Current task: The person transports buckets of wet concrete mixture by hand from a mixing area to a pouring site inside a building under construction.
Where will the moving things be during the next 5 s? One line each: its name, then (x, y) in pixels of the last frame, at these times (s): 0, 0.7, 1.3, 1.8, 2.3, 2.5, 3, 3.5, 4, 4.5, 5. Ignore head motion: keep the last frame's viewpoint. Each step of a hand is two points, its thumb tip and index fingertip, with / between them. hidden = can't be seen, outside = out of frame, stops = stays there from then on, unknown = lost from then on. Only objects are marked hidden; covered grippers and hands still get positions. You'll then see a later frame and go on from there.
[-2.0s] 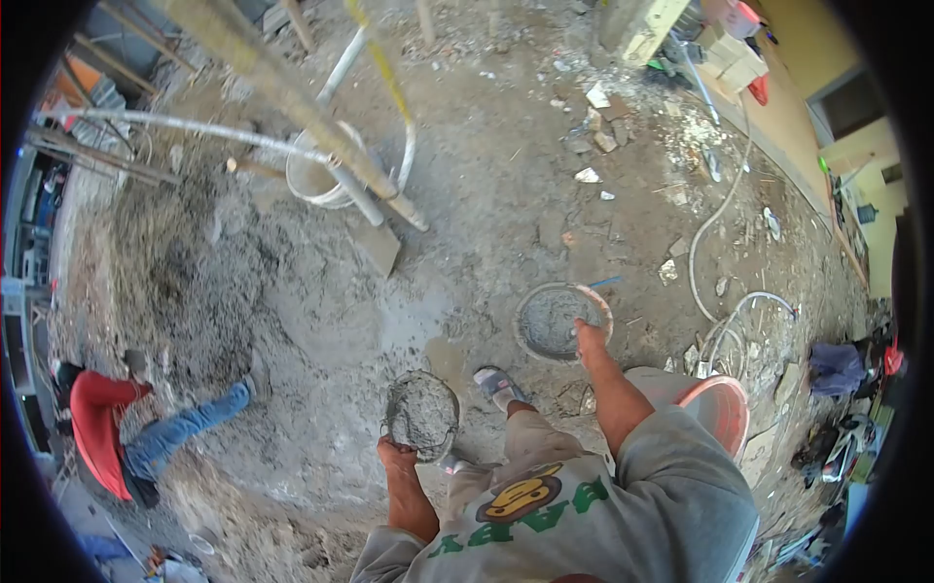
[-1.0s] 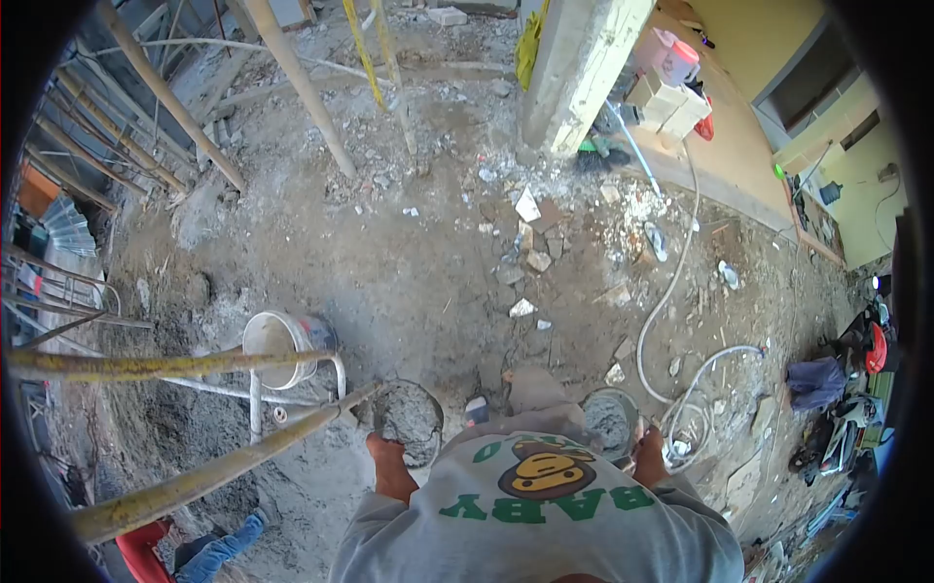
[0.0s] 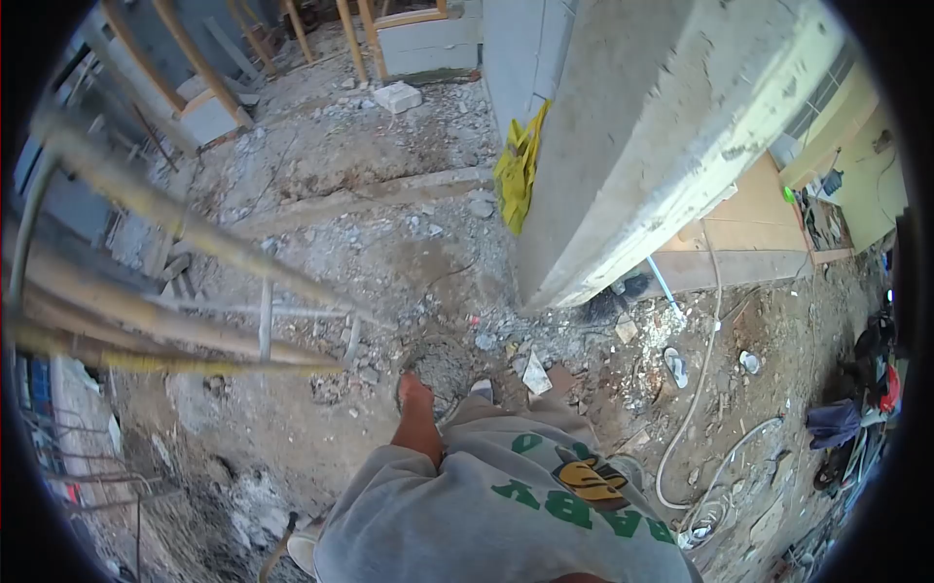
dark bucket of wet concrete: (438, 375) (407, 212) (369, 169) (311, 174) (276, 160) (272, 149) (260, 116) (260, 84) (283, 38) (311, 22) (320, 9)
orange-brown bucket of wet concrete: hidden hidden hidden hidden (395, 85) (384, 69) (352, 60) (341, 49) (334, 30) hidden hidden
left hand: (407, 369)/(408, 369) (384, 194)/(389, 197) (344, 157)/(347, 156) (292, 169)/(293, 171) (255, 163)/(258, 161) (254, 151)/(256, 151) (251, 115)/(251, 115) (246, 82)/(249, 83) (274, 35)/(273, 34) (302, 15)/(303, 16) (315, 3)/(314, 2)
right hand: (646, 479)/(643, 483) (582, 300)/(578, 309) (501, 208)/(497, 215) (459, 163)/(455, 168) (411, 72)/(409, 76) (401, 53)/(400, 57) (370, 42)/(367, 45) (350, 39)/(346, 41) (336, 20)/(333, 23) (334, 10)/(330, 12) (345, 0)/(341, 2)

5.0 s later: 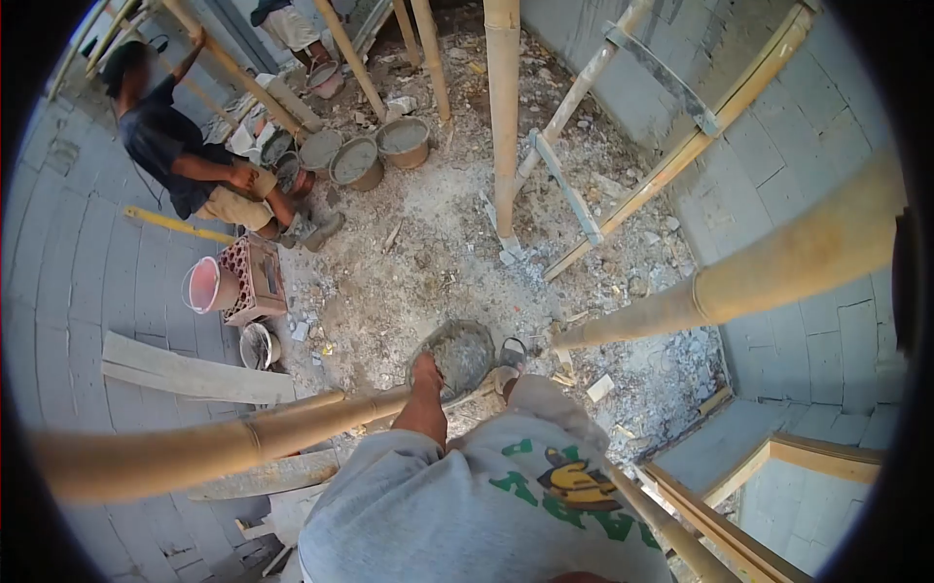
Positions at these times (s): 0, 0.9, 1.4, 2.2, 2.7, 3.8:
dark bucket of wet concrete: (454, 360) (377, 275) (347, 261) (343, 214) (350, 223) (350, 224)
orange-brown bucket of wet concrete: hidden hidden (497, 272) (426, 177) (419, 183) (417, 183)
left hand: (428, 347)/(429, 353) (342, 263)/(343, 267) (313, 242)/(313, 245) (318, 203)/(317, 204) (333, 207)/(333, 212) (334, 270)/(335, 272)
right hand: (626, 452)/(618, 459) (561, 298)/(554, 307) (490, 234)/(485, 242) (411, 141)/(412, 147) (395, 155)/(408, 158) (445, 158)/(457, 166)

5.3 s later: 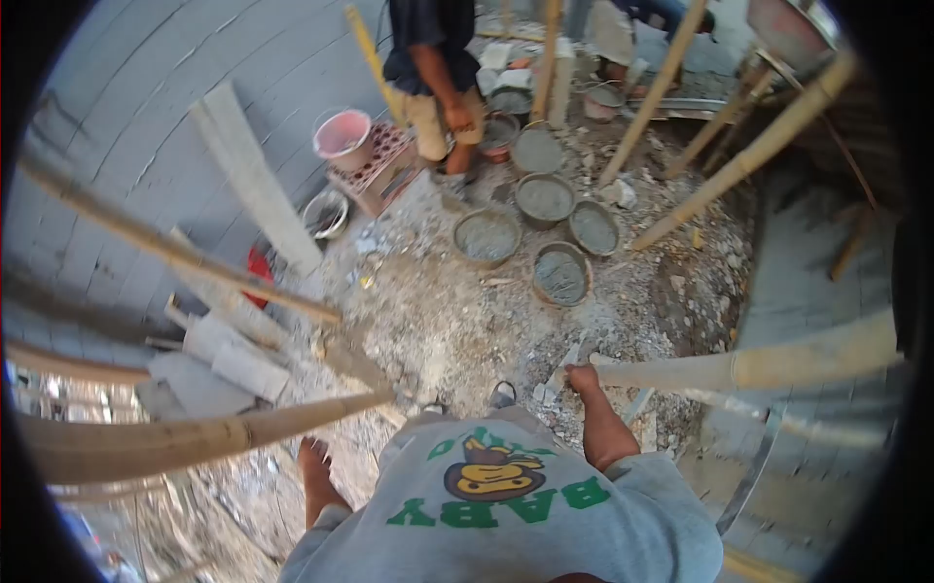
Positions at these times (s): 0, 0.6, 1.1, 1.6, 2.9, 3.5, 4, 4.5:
left hand: (311, 437)/(315, 434) (263, 374)/(283, 381) (285, 390)/(299, 414) (217, 427)/(237, 406) (249, 457)/(226, 422) unknown
right hand: (569, 367)/(572, 372) (502, 438)/(503, 443) (485, 494)/(484, 496) (389, 547)/(388, 548) (374, 560)/(376, 563) unknown

